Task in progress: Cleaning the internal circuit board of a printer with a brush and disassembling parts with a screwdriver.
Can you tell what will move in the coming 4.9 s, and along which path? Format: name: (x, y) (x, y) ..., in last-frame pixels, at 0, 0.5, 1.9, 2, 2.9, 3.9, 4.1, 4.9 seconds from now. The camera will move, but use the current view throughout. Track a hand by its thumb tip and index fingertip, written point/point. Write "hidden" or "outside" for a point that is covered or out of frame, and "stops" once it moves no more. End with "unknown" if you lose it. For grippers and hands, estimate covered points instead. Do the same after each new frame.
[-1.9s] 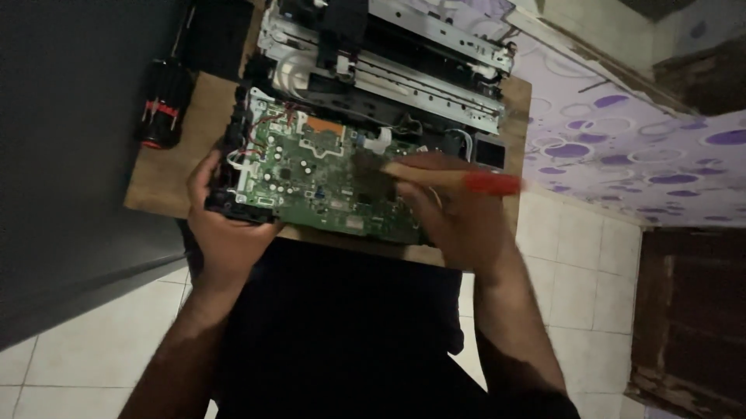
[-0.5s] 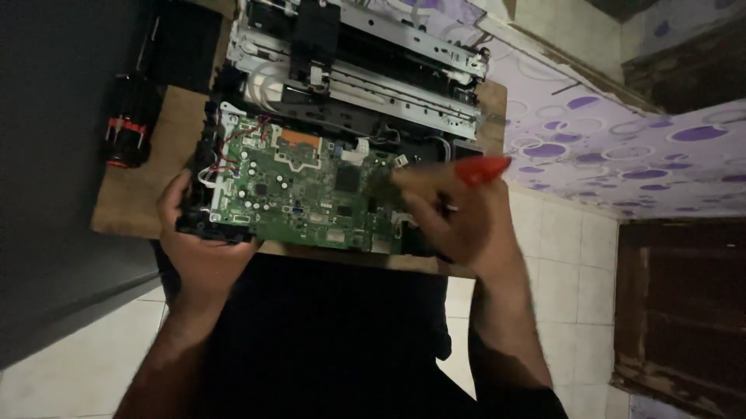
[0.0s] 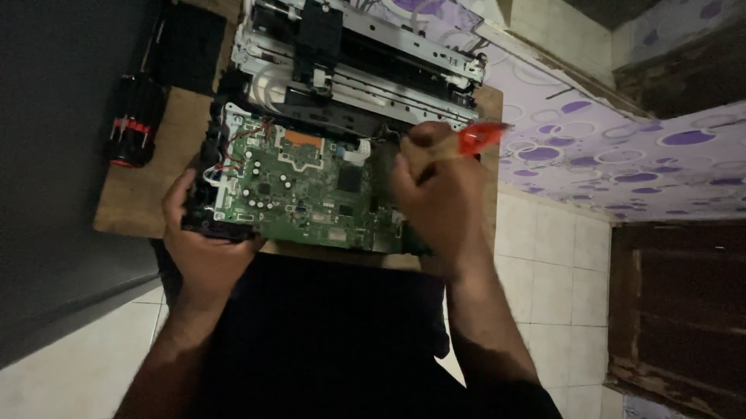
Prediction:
wooden paintbrush with red-tipped handle: (434, 152) (403, 188) (307, 233) (341, 247) (342, 144) (451, 239) (458, 258) (380, 262)
left hand: (268, 223)/(194, 172) (277, 218)/(198, 168) (279, 222)/(201, 170) (284, 221)/(198, 168) (268, 216)/(197, 175) (267, 212)/(193, 175) (266, 214)/(195, 176) (259, 211)/(192, 169)
right hand: (393, 171)/(407, 145) (364, 203)/(370, 172) (288, 247)/(289, 229) (317, 260)/(322, 243) (326, 168)/(327, 141) (403, 239)/(414, 213) (415, 249)/(431, 226) (366, 257)/(363, 235)

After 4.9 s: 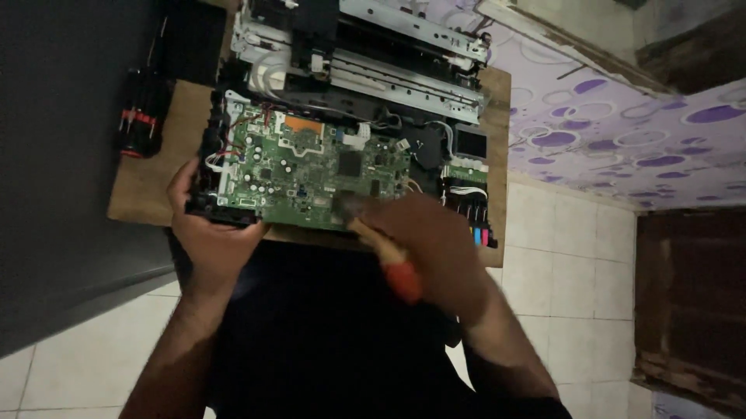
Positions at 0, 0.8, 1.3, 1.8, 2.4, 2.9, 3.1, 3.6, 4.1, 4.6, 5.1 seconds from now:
wooden paintbrush with red-tipped handle: (375, 241) (339, 209) (302, 142) (311, 137) (291, 101) (259, 105) (326, 124) (347, 137) (306, 205) (415, 193) (359, 165)
left hand: (260, 200)/(193, 159) (270, 202)/(197, 154) (277, 205)/(196, 155) (276, 208)/(197, 157) (269, 206)/(195, 156) (266, 210)/(194, 158) (271, 210)/(194, 161) (269, 212)/(194, 162) (270, 209)/(196, 164) (277, 210)/(198, 163) (268, 213)/(193, 163)
right hand: (362, 237)/(357, 214) (326, 232)/(309, 184) (301, 158)/(305, 136) (295, 149)/(315, 151) (283, 122)/(290, 112) (254, 136)/(272, 124) (313, 146)/(337, 148) (329, 172)/(353, 175) (272, 220)/(286, 205) (378, 222)/(371, 202) (328, 208)/(325, 195)

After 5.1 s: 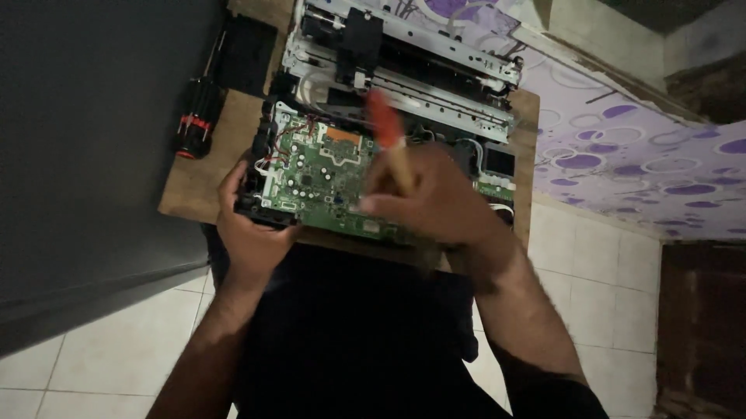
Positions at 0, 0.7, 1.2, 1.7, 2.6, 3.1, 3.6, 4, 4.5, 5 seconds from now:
wooden paintbrush with red-tipped handle: (402, 172) (366, 182) (373, 181) (378, 184) (403, 153) (392, 166) (369, 230) (451, 200) (422, 222) (384, 176)
left hand: (305, 213)/(243, 162) (314, 207)/(247, 163) (316, 210)/(246, 163) (317, 210)/(250, 165) (311, 211)/(245, 166) (311, 214)/(246, 173) (306, 222)/(246, 178) (305, 225)/(245, 180) (308, 234)/(245, 182) (305, 221)/(244, 182)
right hand: (371, 212)/(367, 199) (347, 197)/(347, 190) (350, 204)/(356, 196) (352, 199)/(360, 201) (380, 175)/(374, 171) (380, 180)/(368, 165) (358, 235)/(357, 206) (424, 225)/(425, 193) (407, 230)/(398, 201) (372, 188)/(365, 172)

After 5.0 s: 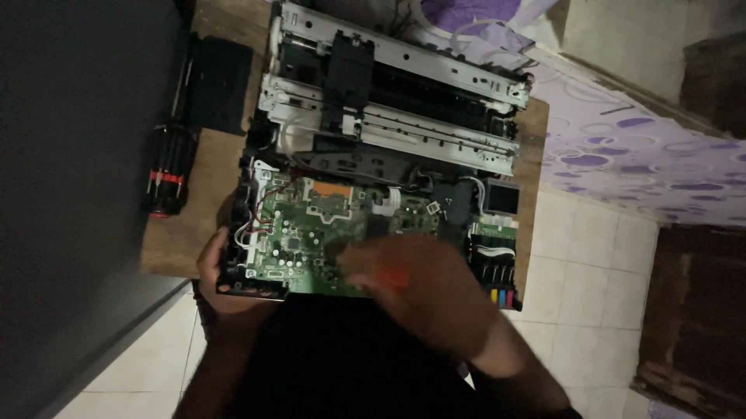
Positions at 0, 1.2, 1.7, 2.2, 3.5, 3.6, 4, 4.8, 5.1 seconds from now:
wooden paintbrush with red-tipped handle: (368, 265) (351, 255) (369, 262) (384, 286) (434, 289) (404, 293) (361, 274) (316, 200) (333, 178)
left hand: (292, 267)/(224, 232) (296, 271)/(226, 228) (294, 268)/(225, 230) (287, 278)/(223, 228) (287, 276)/(218, 236) (288, 275)/(216, 233) (291, 279)/(220, 230) (283, 260)/(212, 221) (278, 262)/(206, 221)
right hand: (355, 283)/(348, 258) (340, 269)/(330, 243) (349, 278)/(354, 260) (375, 298)/(364, 283) (414, 295)/(404, 275) (395, 294)/(383, 272) (355, 281)/(339, 252) (298, 230)/(305, 214) (315, 208)/(310, 184)

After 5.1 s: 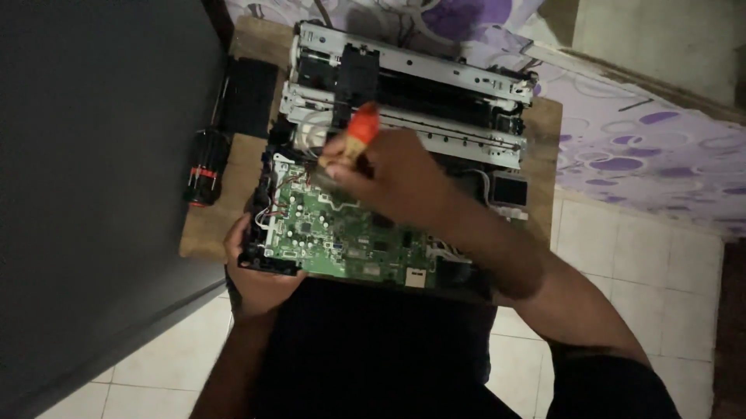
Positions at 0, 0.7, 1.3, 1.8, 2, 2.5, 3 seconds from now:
wooden paintbrush with red-tipped handle: (345, 154) (379, 236) (366, 276) (506, 257) (447, 250) (215, 85) (237, 87)
left hand: (308, 251)/(246, 215) (307, 248)/(244, 215) (304, 250)/(243, 216) (261, 289)/(205, 227) (360, 307)/(334, 234) (244, 150)/(190, 102) (247, 108)/(216, 111)
right hand: (331, 177)/(327, 162) (363, 254)/(378, 259) (377, 291)/(369, 287) (482, 282)/(475, 270) (415, 277)/(416, 257) (471, 263)/(480, 156) (566, 256)/(570, 216)

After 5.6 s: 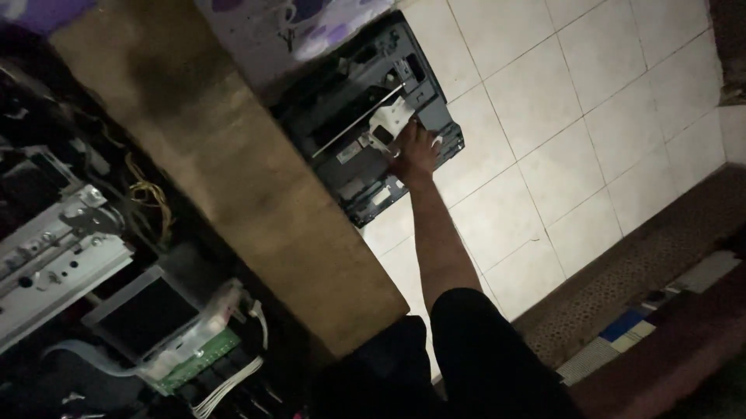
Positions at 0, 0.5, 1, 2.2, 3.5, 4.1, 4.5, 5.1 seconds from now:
silver metal shield plate with cutouts: (396, 126) (428, 192) outside outside outside outside outside outside
right hand: (384, 154)/(416, 119) (426, 232)/(452, 180) outside outside outside outside outside outside

